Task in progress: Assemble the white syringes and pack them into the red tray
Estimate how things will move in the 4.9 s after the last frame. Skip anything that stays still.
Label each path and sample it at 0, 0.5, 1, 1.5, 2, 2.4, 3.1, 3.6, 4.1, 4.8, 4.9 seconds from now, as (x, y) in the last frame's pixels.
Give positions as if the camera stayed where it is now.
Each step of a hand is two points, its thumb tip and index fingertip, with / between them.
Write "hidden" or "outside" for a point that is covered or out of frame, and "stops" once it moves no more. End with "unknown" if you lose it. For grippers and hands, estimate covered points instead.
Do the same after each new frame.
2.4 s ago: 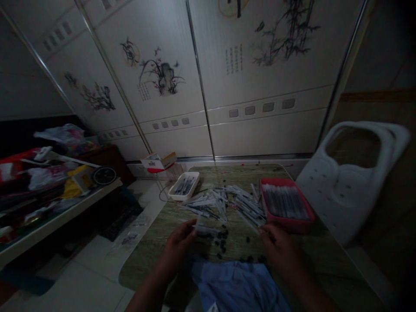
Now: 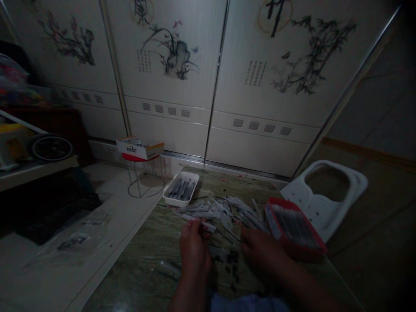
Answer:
translucent white barrel: (198, 222) (199, 222) (203, 223) (207, 222) (214, 222) (216, 221) stops
thin dark insert rod: (234, 236) (235, 241) (235, 238) (233, 231) (239, 225) hidden hidden hidden hidden hidden hidden
left hand: (200, 220)/(198, 221) (202, 220)/(200, 221) (206, 220)/(204, 221) (212, 220)/(210, 222) (215, 221)/(213, 223) stops
right hand: (247, 245)/(244, 247) (253, 253)/(250, 258) (252, 245)/(248, 248) (249, 236)/(246, 239) (253, 233)/(247, 227) (269, 260)/(267, 263) (263, 264)/(261, 264) (270, 260)/(268, 261) (259, 255)/(254, 254) (238, 227)/(239, 227) (237, 226)/(239, 227)

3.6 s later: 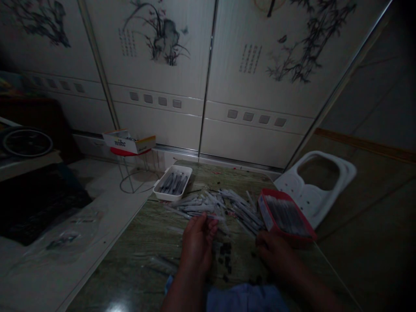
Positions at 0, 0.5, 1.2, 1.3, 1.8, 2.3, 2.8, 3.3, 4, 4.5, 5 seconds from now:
right hand: (262, 250)/(259, 251) (250, 246)/(245, 245) (229, 220)/(230, 220) (228, 220)/(230, 220) (227, 219)/(228, 219) (224, 221)/(226, 218) (224, 222)/(225, 221) (227, 221)/(228, 232) (231, 218)/(231, 237) (234, 219)/(233, 237) (236, 220)/(234, 237)

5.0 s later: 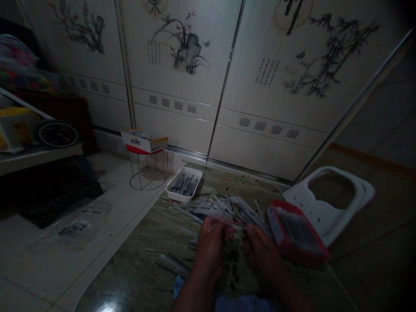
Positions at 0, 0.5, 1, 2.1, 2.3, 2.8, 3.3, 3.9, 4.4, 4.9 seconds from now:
translucent white barrel: (226, 224) (225, 223) (226, 224) (217, 214) (214, 213) (208, 210) (204, 216) (211, 217) (220, 218) (221, 220)
clear tip cover: hidden hidden hidden hidden hidden hidden (227, 211) (234, 221) (244, 228) (250, 232)
left hand: (227, 219)/(223, 221) (226, 218)/(224, 221) (228, 218)/(225, 221) (225, 216)/(222, 210) unknown
right hand: (250, 226)/(246, 244) (247, 230)/(246, 245) (248, 228)/(246, 245) (260, 229)/(258, 243) (264, 231)/(267, 249) (247, 229)/(243, 230) (228, 212)/(228, 214) (237, 225)/(236, 223) (246, 233)/(242, 226) (253, 231)/(254, 231)

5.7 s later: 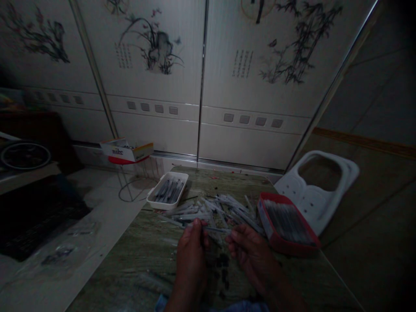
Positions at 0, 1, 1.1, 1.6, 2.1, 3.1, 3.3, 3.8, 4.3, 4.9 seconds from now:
translucent white barrel: (213, 229) (220, 231) (221, 230) (232, 227) (266, 216) (280, 216) (272, 213) hidden hidden hidden
clear tip cover: (232, 231) (235, 233) (235, 232) (238, 215) (267, 199) hidden hidden hidden hidden hidden
left hand: (199, 220)/(206, 225) (212, 222)/(215, 230) (212, 223)/(216, 228) (235, 239)/(236, 224) (236, 246)/(233, 220) (203, 222)/(201, 219) (191, 221)/(188, 218) unknown
right hand: (234, 232)/(235, 233) (236, 233)/(236, 235) (236, 232)/(236, 234) (241, 228)/(235, 231) (266, 213)/(263, 219) (284, 215)/(283, 216) (272, 211)/(270, 209) (219, 222)/(215, 221) (202, 222)/(200, 216) (204, 227)/(204, 226)

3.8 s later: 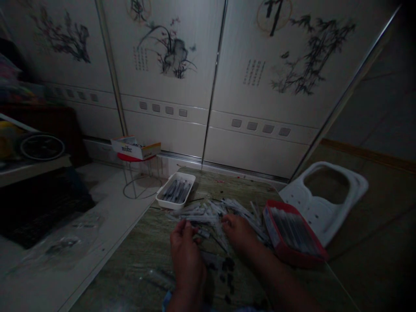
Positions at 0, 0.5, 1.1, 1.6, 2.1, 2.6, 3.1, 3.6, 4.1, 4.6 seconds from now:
thin dark insert rod: hidden (190, 230) (191, 233) (199, 231) (212, 238) (205, 233) (212, 238) stops
translucent white barrel: hidden hidden hidden hidden hidden (215, 225) (231, 231) (242, 226) (253, 233) (249, 235)
right hand: (226, 225)/(222, 224) (209, 224)/(207, 218) (211, 229)/(211, 228) (226, 238)/(226, 243) (234, 235)/(230, 238) (223, 238)/(224, 239) (239, 244)/(236, 238) (243, 240)/(240, 234) (243, 234)/(244, 231) (239, 235)/(239, 232)

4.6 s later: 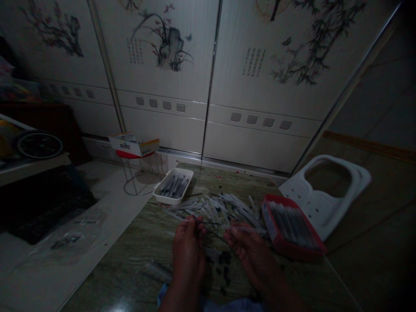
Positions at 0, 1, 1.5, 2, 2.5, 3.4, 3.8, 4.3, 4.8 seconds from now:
thin dark insert rod: (211, 231) (220, 226) hidden hidden hidden hidden hidden hidden hidden
translucent white barrel: (244, 230) (240, 229) (230, 224) (206, 216) (204, 218) (225, 224) (235, 228) (237, 230) (237, 233)
left hand: (195, 217)/(193, 220) (214, 219)/(213, 220) (230, 227)/(231, 222) (204, 216)/(203, 211) (205, 216)/(205, 212) (226, 227)/(229, 222) (236, 238)/(242, 230) (238, 240)/(244, 232) (238, 242)/(245, 233)
right hand: (235, 230)/(234, 227) (235, 228)/(234, 225) (233, 229)/(229, 226) (245, 232)/(242, 233) (239, 253)/(234, 254) (244, 230)/(237, 230) (247, 228)/(241, 225) (247, 231)/(240, 226) (245, 234)/(239, 233)

